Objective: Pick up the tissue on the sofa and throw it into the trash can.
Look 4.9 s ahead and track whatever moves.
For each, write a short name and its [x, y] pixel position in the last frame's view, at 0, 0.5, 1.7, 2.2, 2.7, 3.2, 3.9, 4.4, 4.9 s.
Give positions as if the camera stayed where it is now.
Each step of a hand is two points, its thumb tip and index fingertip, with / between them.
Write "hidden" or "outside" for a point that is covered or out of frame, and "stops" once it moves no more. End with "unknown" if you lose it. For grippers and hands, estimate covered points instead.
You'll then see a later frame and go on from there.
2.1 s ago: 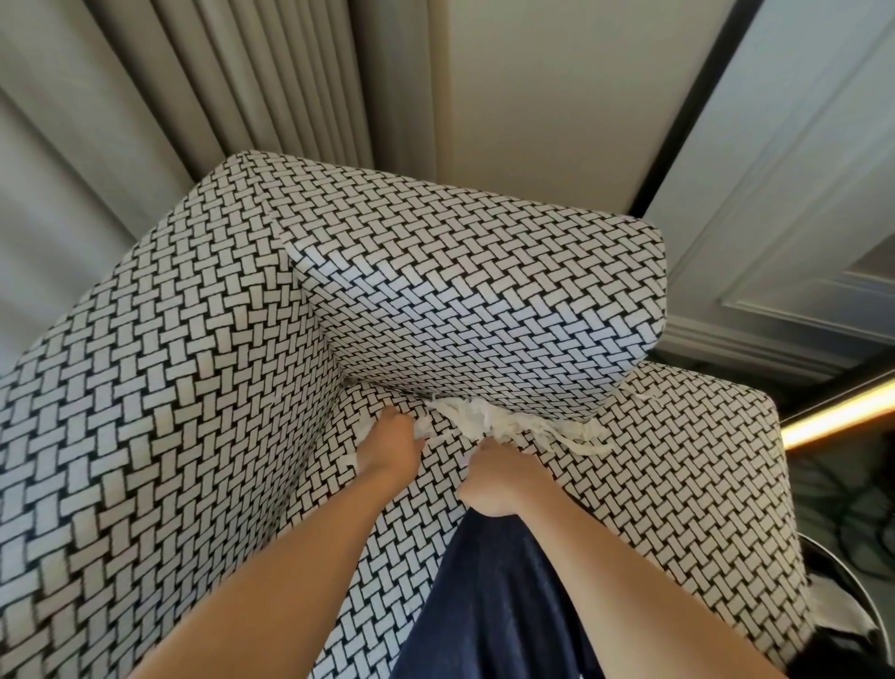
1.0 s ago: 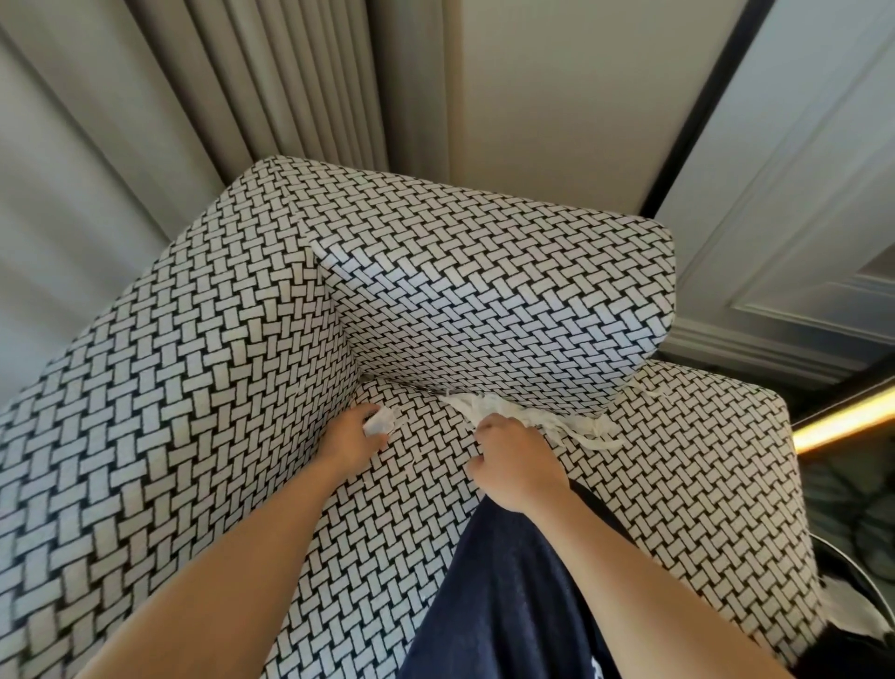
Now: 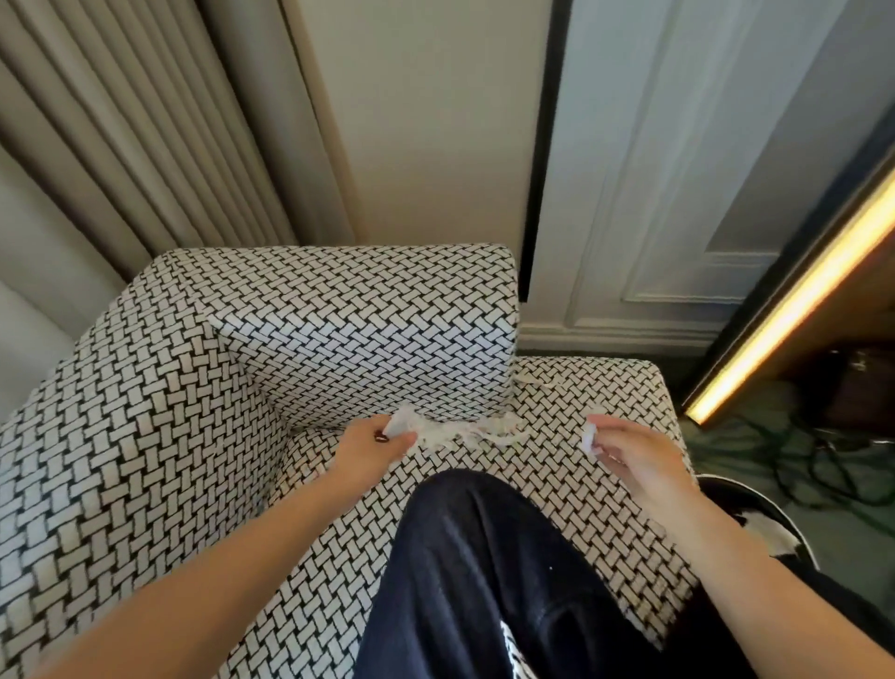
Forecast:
white tissue piece: [401, 423] [672, 447] hidden hidden hidden hidden hidden hidden hidden
small white tissue piece: [589, 438] [812, 498] hidden hidden hidden hidden hidden hidden hidden
left hand: [413, 435]/[415, 435] [683, 462]/[671, 456] [780, 480]/[786, 481] [540, 423]/[551, 419] [356, 445]/[368, 435] [337, 490]/[331, 474] [368, 449]/[361, 436] [420, 441]/[413, 433] [429, 435]/[430, 444]
right hand: [592, 435]/[585, 419] [821, 483]/[803, 480] [883, 485]/[852, 470] [590, 421]/[578, 407] [442, 428]/[429, 417] [427, 472]/[414, 437] [420, 444]/[426, 414] [443, 425]/[451, 392] [449, 423]/[456, 399]

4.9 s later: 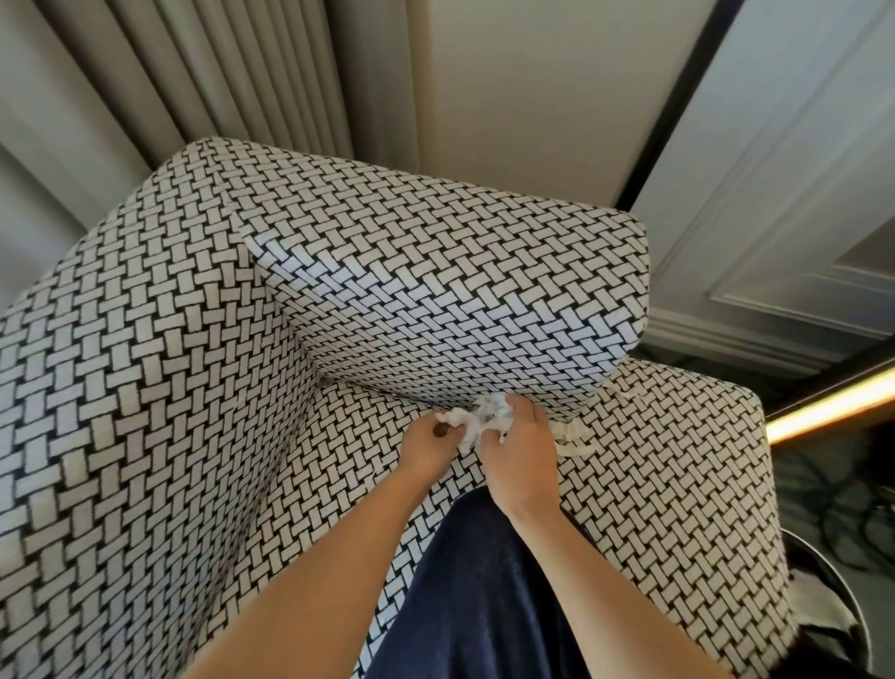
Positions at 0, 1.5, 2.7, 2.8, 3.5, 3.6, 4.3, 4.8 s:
torn white tissue: [461, 423] [492, 414] [797, 501] [844, 524] [889, 641] [889, 641] hidden hidden
wide white tissue piece: [495, 413] [521, 411] [848, 551] [890, 584] outside [882, 607] hidden hidden
left hand: [461, 423]/[461, 435] [501, 424]/[507, 420] [792, 507]/[781, 494] [832, 529]/[822, 517] [886, 577]/[864, 569] [865, 567]/[842, 557] [759, 501]/[754, 488] [505, 417]/[509, 420]
right hand: [492, 421]/[503, 393] [524, 424]/[516, 404] outside outside outside outside outside/[884, 561] [615, 495]/[592, 478]

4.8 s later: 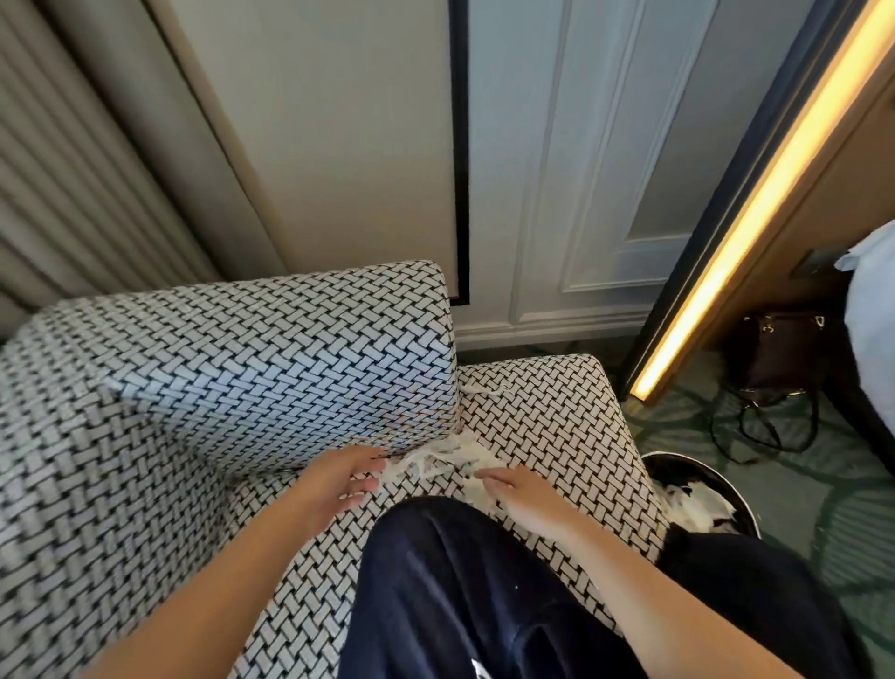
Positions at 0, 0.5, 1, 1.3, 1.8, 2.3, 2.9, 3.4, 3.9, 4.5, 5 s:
crumpled white tissue: [482, 476] [461, 469] [500, 457] [504, 441] [515, 434] [551, 437] [720, 458] [767, 493] [698, 504] stops
shredded white tissue strips: [434, 456] [434, 456] [434, 456] [426, 457] [424, 448] [450, 440] [637, 433] [721, 452] [700, 492] hidden hidden
left hand: [375, 451]/[383, 452] [328, 479]/[338, 477] [361, 473]/[368, 468] [398, 463]/[407, 445] [413, 471]/[409, 484] [445, 443]/[436, 458] [633, 434]/[612, 441] [706, 451]/[718, 465] [694, 457]/[703, 464] [601, 439]/[595, 435] [427, 450]/[435, 447]
right hand: [481, 476]/[468, 471] [456, 492]/[446, 494] [497, 464]/[492, 451] [503, 441]/[511, 427] [513, 434]/[523, 420] [552, 430]/[549, 435] [728, 455]/[732, 453] [779, 486]/[773, 480] [791, 477]/[749, 491] [685, 428]/[657, 429] [507, 428]/[499, 431]

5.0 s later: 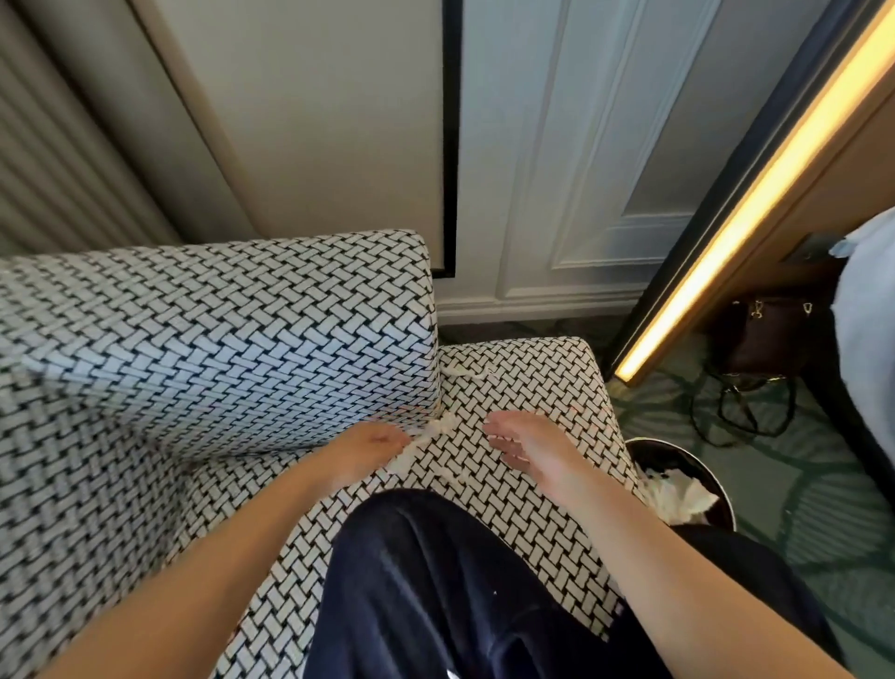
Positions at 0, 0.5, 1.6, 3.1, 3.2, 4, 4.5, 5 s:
long white tissue strip: [424, 440] [424, 440] [405, 446] [389, 440] [392, 444] [470, 458] [445, 482] [457, 495]
tiny white tissue scrap: hidden hidden hidden hidden hidden [348, 479] [347, 476] [353, 460]
left hand: [405, 439]/[415, 435] [370, 482]/[360, 442] [390, 492]/[362, 436] [394, 494]/[359, 442] [393, 494]/[361, 444] [348, 478]/[346, 468] [356, 473]/[355, 474] [379, 450]/[377, 453]
right hand: [492, 417]/[484, 419] [455, 398]/[444, 377] [406, 440]/[416, 430] [398, 429]/[409, 433] [399, 432]/[410, 435] [481, 455]/[478, 461] [440, 488]/[436, 479] [447, 494]/[441, 495]

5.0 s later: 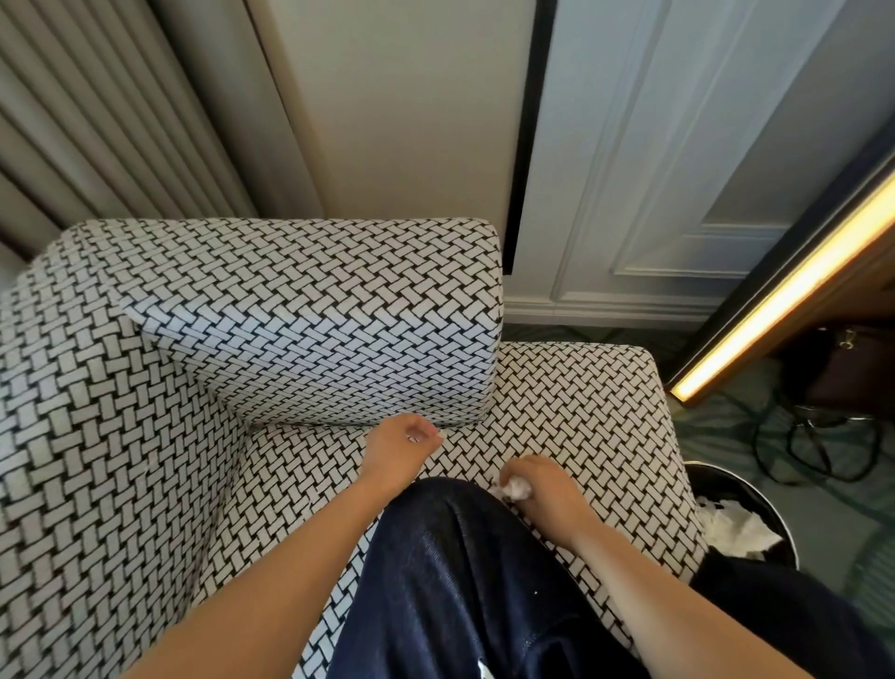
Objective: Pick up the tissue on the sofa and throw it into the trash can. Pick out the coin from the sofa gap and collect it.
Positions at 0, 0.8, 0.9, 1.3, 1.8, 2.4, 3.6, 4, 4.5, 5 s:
long white tissue strip: [513, 490] [829, 515] [861, 528] [858, 537] [774, 537] [774, 537] hidden hidden hidden hidden
tiny white tissue scrap: [415, 437] [681, 469] [732, 463] hidden hidden hidden hidden hidden hidden hidden
tiny white tissue scrap: hidden hidden hidden hidden hidden [548, 494] [736, 469] hidden hidden hidden
left hand: [442, 431]/[440, 434] [692, 465]/[687, 457] [737, 470]/[734, 467] [784, 497]/[787, 484] [748, 473]/[748, 462] [593, 416]/[595, 410] [689, 444]/[678, 443] [749, 455]/[743, 457] [685, 445]/[677, 445] [483, 400]/[488, 399]
right hand: [504, 487]/[498, 488] [836, 526]/[826, 507] [864, 539]/[858, 523] [855, 540]/[862, 536] [854, 501]/[843, 495] [607, 468]/[578, 455] [749, 478]/[736, 473] [815, 495]/[789, 491] [741, 456]/[721, 452] [560, 404]/[544, 394]

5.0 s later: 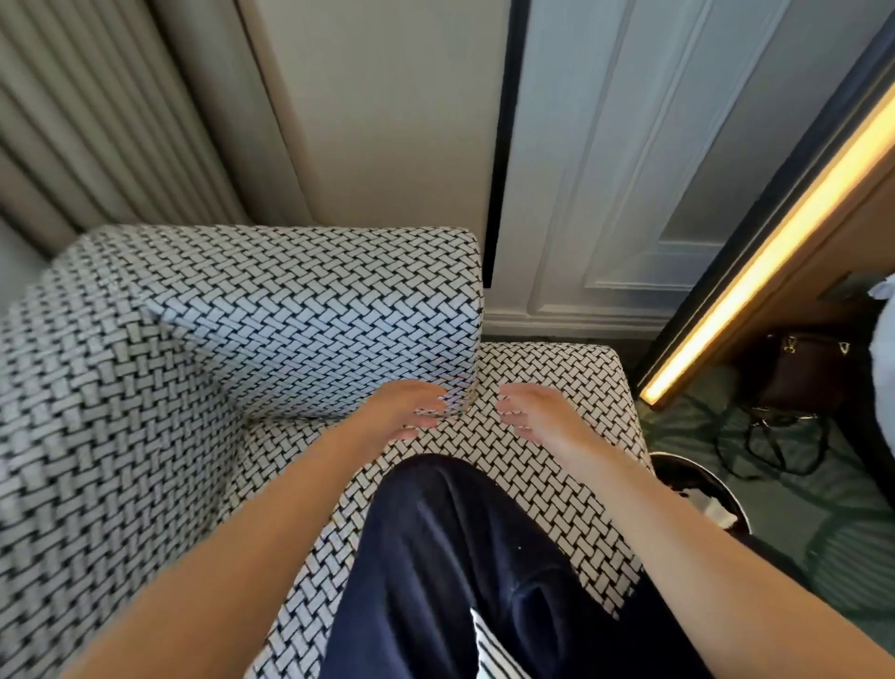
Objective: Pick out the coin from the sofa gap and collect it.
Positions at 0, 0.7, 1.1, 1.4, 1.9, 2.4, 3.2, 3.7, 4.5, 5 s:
left hand: [440, 391]/[446, 392] [256, 494]/[261, 486] [188, 626]/[201, 610] outside outside outside outside [196, 594]/[156, 595] [203, 586]/[170, 581] [202, 589]/[159, 578]
right hand: [507, 391]/[495, 385] [327, 429]/[338, 441] [216, 539]/[218, 516] [209, 608]/[204, 565] [205, 637]/[203, 609] [203, 650]/[200, 623] [211, 631]/[202, 613] [220, 604]/[209, 590] [231, 587]/[222, 573] [229, 589]/[219, 574]

